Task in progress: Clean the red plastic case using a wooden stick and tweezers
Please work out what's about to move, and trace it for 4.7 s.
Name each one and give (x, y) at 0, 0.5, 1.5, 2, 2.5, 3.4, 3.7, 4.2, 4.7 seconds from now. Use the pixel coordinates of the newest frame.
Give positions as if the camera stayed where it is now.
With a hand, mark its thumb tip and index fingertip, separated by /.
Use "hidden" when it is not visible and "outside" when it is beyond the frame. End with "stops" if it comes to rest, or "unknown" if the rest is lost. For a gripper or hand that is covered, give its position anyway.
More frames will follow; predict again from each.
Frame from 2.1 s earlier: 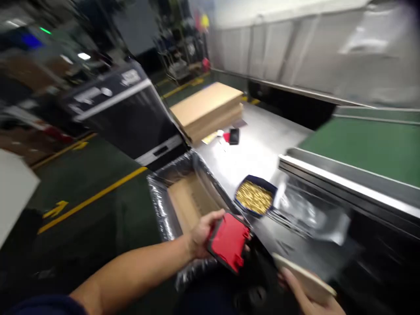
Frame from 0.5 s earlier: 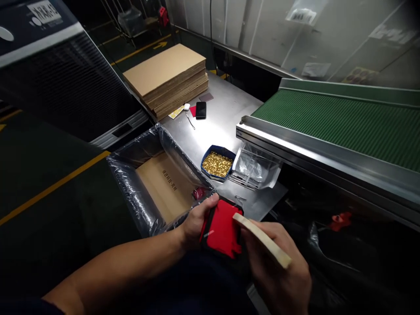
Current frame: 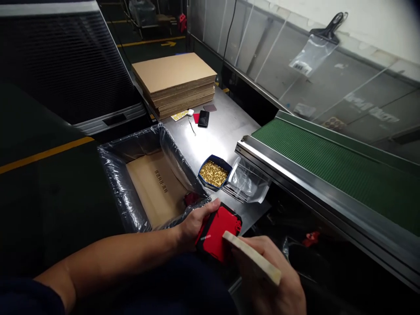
red plastic case with black trim: (219, 233) (209, 231) (179, 243) (188, 235) (223, 277) (270, 244) (281, 244) (283, 254) (264, 269)
flat pale wooden stick: (252, 256) (248, 230) (246, 219) (246, 213) stops
small metal clipper-style tweezers: hidden hidden (230, 206) (219, 218) (255, 265) (293, 275) (303, 264) (312, 265) (301, 274)
left hand: (217, 197)/(235, 219) (197, 192)/(224, 202) (162, 206)/(192, 214) (185, 258)/(186, 200) outside/(194, 268) (265, 310)/(294, 219) (269, 311)/(303, 216) outside/(303, 228) outside/(289, 236)
right hand: (239, 247)/(235, 238) (243, 227)/(246, 232) (230, 206)/(231, 205) (222, 213)/(217, 215) (242, 285)/(239, 271) (276, 271)/(284, 241) (298, 262)/(285, 238) (330, 262)/(311, 261) (328, 278)/(315, 265)

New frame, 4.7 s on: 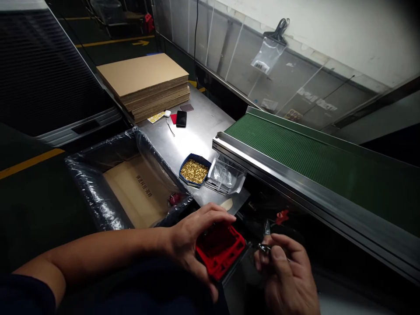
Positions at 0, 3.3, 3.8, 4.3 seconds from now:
red plastic case with black trim: (220, 249) (197, 268) (198, 247) (197, 244)
small metal clipper-style tweezers: (265, 249) hidden hidden (250, 262)
left hand: (211, 313)/(237, 218) outside/(225, 239) outside/(217, 228) (178, 309)/(214, 225)

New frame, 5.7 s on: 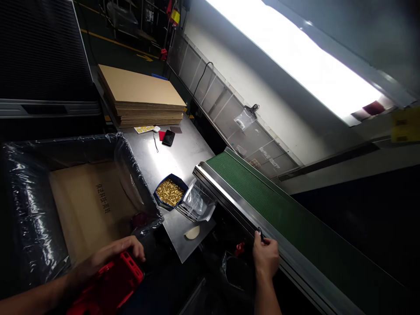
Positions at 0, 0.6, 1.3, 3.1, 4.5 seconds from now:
red plastic case with black trim: (108, 285) (142, 266) (139, 272) (149, 296) (181, 285)
small metal clipper-style tweezers: (261, 235) (153, 244) (148, 248) hidden (218, 256)
left hand: (130, 238)/(137, 256) (142, 215)/(164, 234) (139, 218)/(164, 234) (149, 232)/(166, 262) (171, 304)/(172, 272)
right hand: (255, 230)/(261, 239) (152, 253)/(155, 248) (142, 261)/(147, 261) unknown

